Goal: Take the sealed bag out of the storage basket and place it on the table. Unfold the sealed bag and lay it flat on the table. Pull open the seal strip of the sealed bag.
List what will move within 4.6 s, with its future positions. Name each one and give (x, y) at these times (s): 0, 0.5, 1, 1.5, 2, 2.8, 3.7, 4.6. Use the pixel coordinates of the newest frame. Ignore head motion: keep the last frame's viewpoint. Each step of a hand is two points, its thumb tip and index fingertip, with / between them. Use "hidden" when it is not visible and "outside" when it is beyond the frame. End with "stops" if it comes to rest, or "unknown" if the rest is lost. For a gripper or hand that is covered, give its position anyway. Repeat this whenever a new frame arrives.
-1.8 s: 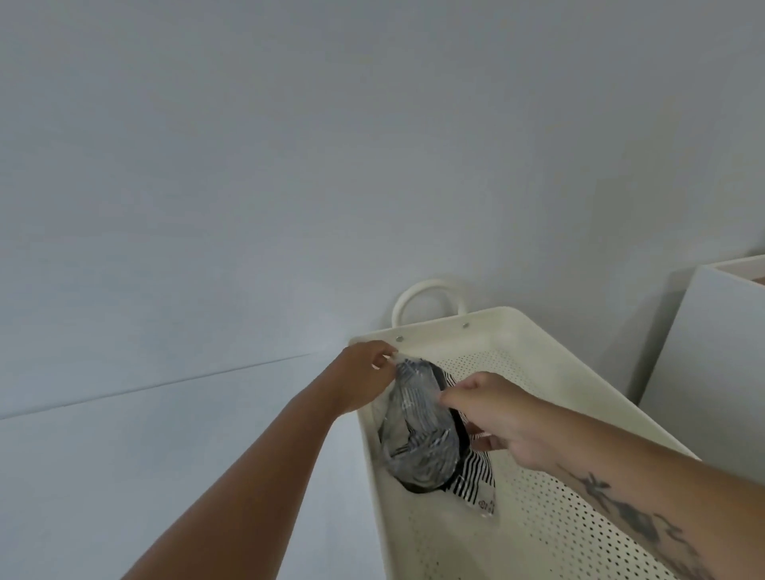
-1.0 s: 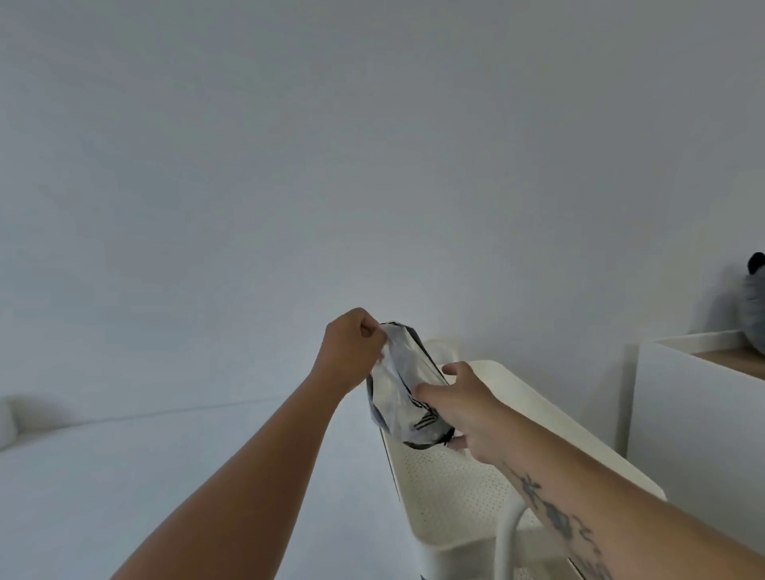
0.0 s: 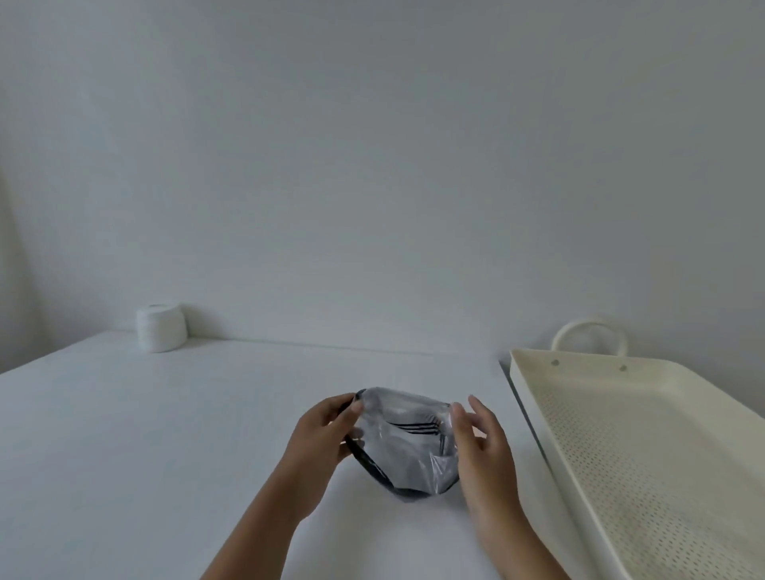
clear zip bag with black stripes and black seal: (404, 442) (394, 427) (401, 437) (401, 408) (399, 421) (382, 418) (405, 422) (408, 434)
left hand: (362, 405)/(368, 401) (362, 400)/(365, 406) (375, 415)/(352, 418) (359, 393)/(349, 387) (365, 401)/(342, 361) (420, 446)/(416, 388) (379, 398)/(389, 404) (398, 411)/(399, 424)
right hand: (453, 406)/(462, 394) (442, 419)/(428, 402) (439, 427)/(453, 434) (436, 419)/(450, 396) (453, 424)/(444, 399) (451, 438)/(424, 411) (446, 421)/(448, 427) (410, 433)/(412, 437)

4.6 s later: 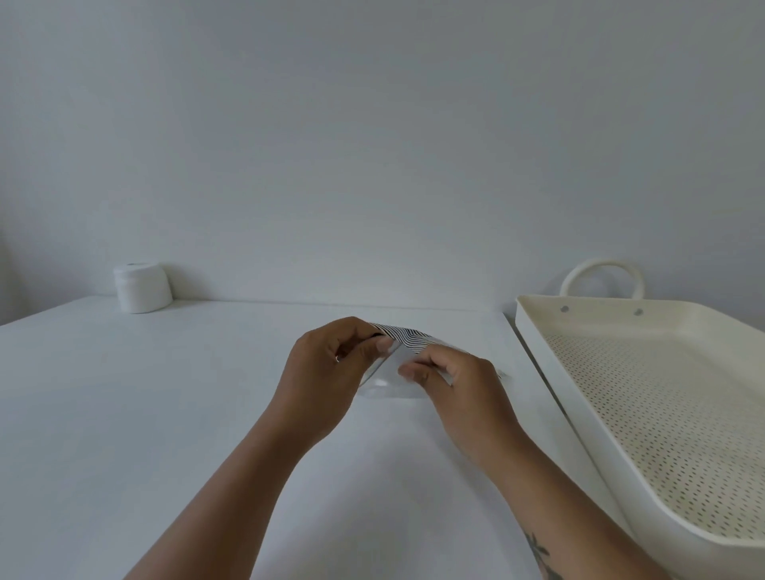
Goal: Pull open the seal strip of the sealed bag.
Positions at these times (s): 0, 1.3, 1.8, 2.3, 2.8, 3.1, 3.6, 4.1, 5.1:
clear zip bag with black stripes and black seal: (398, 359) (403, 374) (404, 373) (405, 370) (406, 370) (404, 364) stops
left hand: (387, 339)/(389, 351) (404, 367)/(398, 375) (406, 377)/(403, 385) (405, 368)/(407, 374) (401, 375)/(398, 385) (409, 371)/(406, 382) (407, 377)/(406, 380) (408, 374)/(408, 381) (405, 378)/(403, 378)
right hand: (403, 365)/(406, 371) (412, 362)/(409, 363) (411, 375)/(409, 375) (413, 366)/(409, 368) (419, 364)/(416, 373) (410, 367)/(408, 369) (418, 366)/(414, 371) (416, 372)/(412, 372) (413, 372)/(412, 374)

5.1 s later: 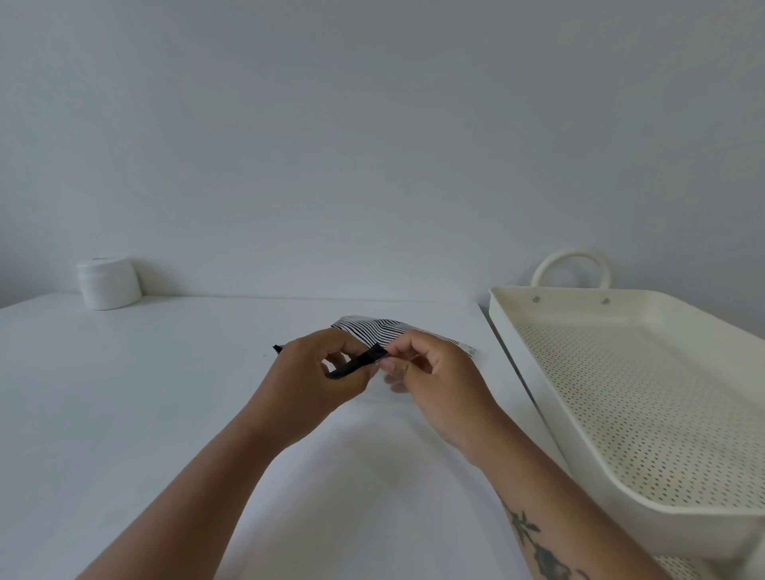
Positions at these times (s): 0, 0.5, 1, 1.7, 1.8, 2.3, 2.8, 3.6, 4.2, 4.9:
left hand: (374, 367)/(371, 367) (369, 367)/(366, 373) (356, 368)/(353, 365) (358, 351)/(352, 365) (359, 350)/(352, 361) (372, 357)/(367, 355) (353, 352)/(352, 355) (355, 353)/(353, 350) (353, 367)/(356, 359) (351, 376)/(353, 373)
right hand: (383, 361)/(381, 363) (391, 352)/(388, 353) (389, 343)/(392, 341) (422, 324)/(415, 318) (409, 333)/(415, 290) (402, 344)/(397, 346) (422, 351)/(414, 343) (414, 346)/(411, 350) (388, 353)/(386, 356) (372, 364)/(370, 356)

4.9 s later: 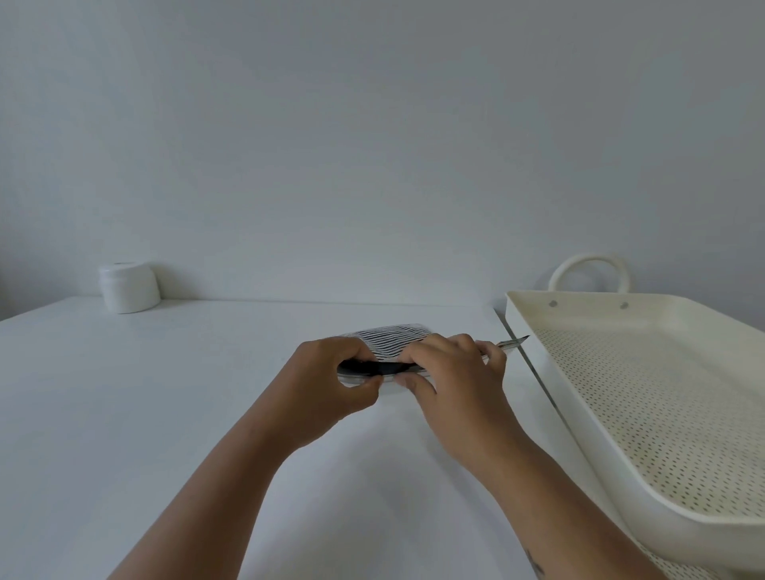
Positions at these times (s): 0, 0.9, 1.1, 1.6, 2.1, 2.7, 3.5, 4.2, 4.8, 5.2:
clear zip bag with black stripes and black seal: (390, 356) (398, 349) (399, 351) (409, 363) (392, 369) (370, 379) (371, 382) (368, 378) (377, 376) (377, 384)
left hand: (374, 380)/(376, 377) (369, 351)/(367, 324) (372, 349)/(374, 337) (380, 355)/(377, 371) (391, 341)/(384, 323) (371, 326)/(374, 332) (363, 327)/(365, 339) (372, 333)/(366, 345) (381, 345)/(368, 318) (379, 359)/(382, 357)
right hand: (395, 368)/(392, 360) (425, 337)/(425, 347) (426, 334)/(424, 335) (446, 315)/(444, 323) (420, 331)/(421, 332) (407, 352)/(410, 366) (407, 358)/(412, 372) (410, 360)/(418, 376) (426, 367)/(435, 381) (403, 371)/(399, 368)

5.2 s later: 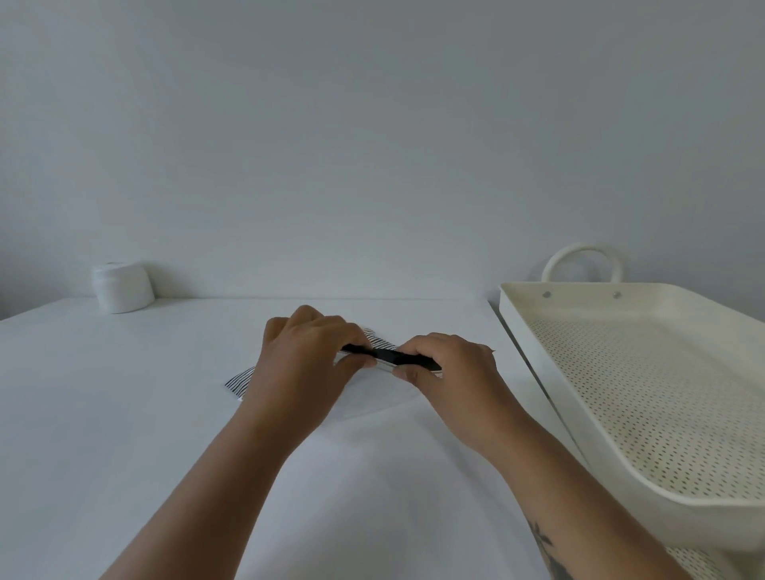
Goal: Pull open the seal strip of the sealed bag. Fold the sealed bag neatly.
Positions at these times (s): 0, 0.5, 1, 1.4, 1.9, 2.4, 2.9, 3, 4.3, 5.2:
clear zip bag with black stripes and black seal: (368, 377) (373, 381) (371, 382) (368, 383) (372, 381) (376, 379) (383, 367) (382, 365) (379, 322) (396, 452)
left hand: (370, 352)/(373, 351) (375, 355)/(369, 358) (366, 355)/(363, 368) (368, 354)/(362, 367) (381, 355)/(378, 363) (381, 357)/(375, 362) (352, 340)/(349, 348) (346, 340)/(344, 347) (301, 338)/(307, 348) (340, 337)/(333, 321)
right hand: (394, 364)/(390, 360) (395, 368)/(402, 373) (399, 372)/(399, 372) (398, 372)/(400, 375) (387, 369)/(388, 371) (400, 371)/(408, 375) (445, 352)/(438, 362) (446, 353)/(440, 361) (442, 317)/(441, 326) (473, 364)/(474, 365)

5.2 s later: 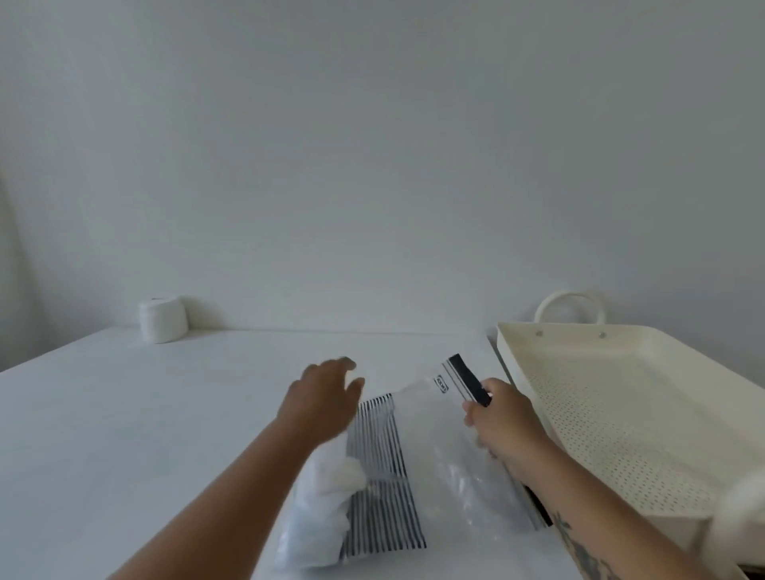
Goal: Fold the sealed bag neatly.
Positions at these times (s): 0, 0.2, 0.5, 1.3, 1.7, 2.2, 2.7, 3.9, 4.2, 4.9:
clear zip bag with black stripes and black seal: (406, 472) (411, 479) (407, 478) (407, 478) (394, 472) (398, 469) (398, 469) (402, 469) (399, 471) (380, 473)
left hand: (361, 375)/(353, 360) (384, 439)/(375, 425) (379, 446)/(379, 424) (378, 438)/(388, 429) (391, 482)/(366, 437) (349, 466)/(349, 433) (357, 462)/(356, 429) (389, 480)/(382, 432) (380, 469)/(378, 430) (373, 460)/(358, 424)
right hand: (470, 400)/(470, 400) (451, 400)/(456, 370) (383, 420)/(375, 399) (440, 406)/(444, 373) (423, 456)/(424, 422) (405, 423)/(402, 411) (433, 442)/(440, 412) (384, 416)/(379, 394) (413, 426)/(420, 396) (391, 443)/(383, 409)

